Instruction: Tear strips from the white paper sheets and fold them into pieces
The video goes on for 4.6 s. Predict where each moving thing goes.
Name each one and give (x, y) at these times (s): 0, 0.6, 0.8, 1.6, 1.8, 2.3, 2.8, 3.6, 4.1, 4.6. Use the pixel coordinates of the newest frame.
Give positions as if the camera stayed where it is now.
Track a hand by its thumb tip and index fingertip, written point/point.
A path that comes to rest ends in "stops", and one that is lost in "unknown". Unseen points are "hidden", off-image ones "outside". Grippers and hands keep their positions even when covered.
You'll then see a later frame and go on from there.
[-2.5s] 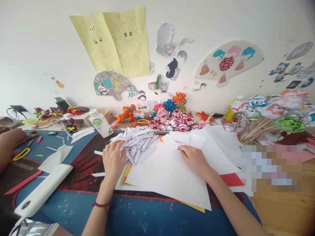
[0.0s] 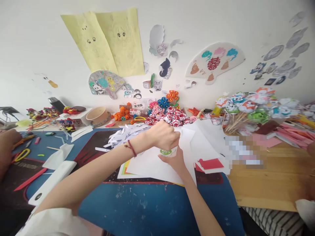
white plastic bottle with green label: (168, 150) (171, 156) (175, 169) (176, 156) (174, 155) (175, 149) (173, 150) (197, 183) (195, 188) (190, 200)
white bottle cap: hidden hidden hidden hidden hidden hidden hidden (151, 148) (136, 166) (137, 165)
left hand: (177, 139)/(169, 139) (180, 151)/(170, 144) (179, 160)/(168, 153) (185, 155)/(174, 143) (181, 145)/(170, 141) (176, 131)/(168, 139) (172, 145)/(180, 139) (154, 145)/(153, 145) (137, 165)/(139, 162) (136, 168)/(144, 165)
right hand: (159, 155)/(166, 143) (162, 162)/(168, 148) (168, 179)/(167, 160) (168, 164)/(168, 146) (164, 163)/(167, 147) (163, 151)/(175, 143) (163, 152)/(174, 144) (179, 173)/(195, 165) unknown

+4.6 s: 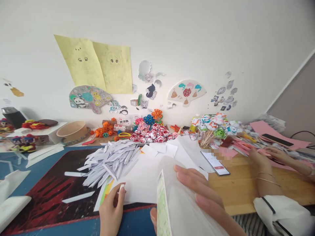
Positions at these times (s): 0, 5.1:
left hand: (122, 191)/(131, 186) (125, 185)/(123, 183)

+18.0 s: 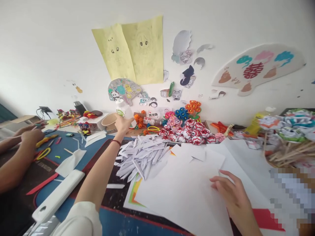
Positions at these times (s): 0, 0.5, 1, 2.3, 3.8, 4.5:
white plastic bottle with green label: (125, 114) (129, 123) stops
white bottle cap: (120, 102) (128, 113) stops
small white paper rectangle: (180, 153) (180, 153) (180, 153) (180, 149) (181, 163) (183, 168)
left hand: (133, 118)/(121, 115) (136, 127)/(126, 124) (133, 128)/(126, 121) (175, 159)/(175, 155) (150, 129)/(152, 129) (146, 136)/(149, 136)
right hand: (218, 184)/(220, 173) (214, 179)/(216, 171) (213, 183)/(212, 174) (183, 153)/(186, 157) (183, 155)/(188, 163) (183, 157)/(191, 165)

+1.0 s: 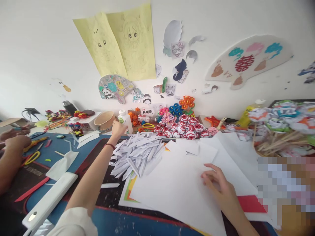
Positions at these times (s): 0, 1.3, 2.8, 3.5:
small white paper rectangle: (175, 148) (175, 145) (176, 159) (177, 164)
left hand: (127, 126)/(119, 120) (170, 155)/(169, 151) (143, 127)/(145, 126) (140, 134)/(144, 134)
right hand: (205, 176)/(205, 167) (177, 149)/(180, 153) (177, 151)/(182, 158) (177, 152)/(185, 160)

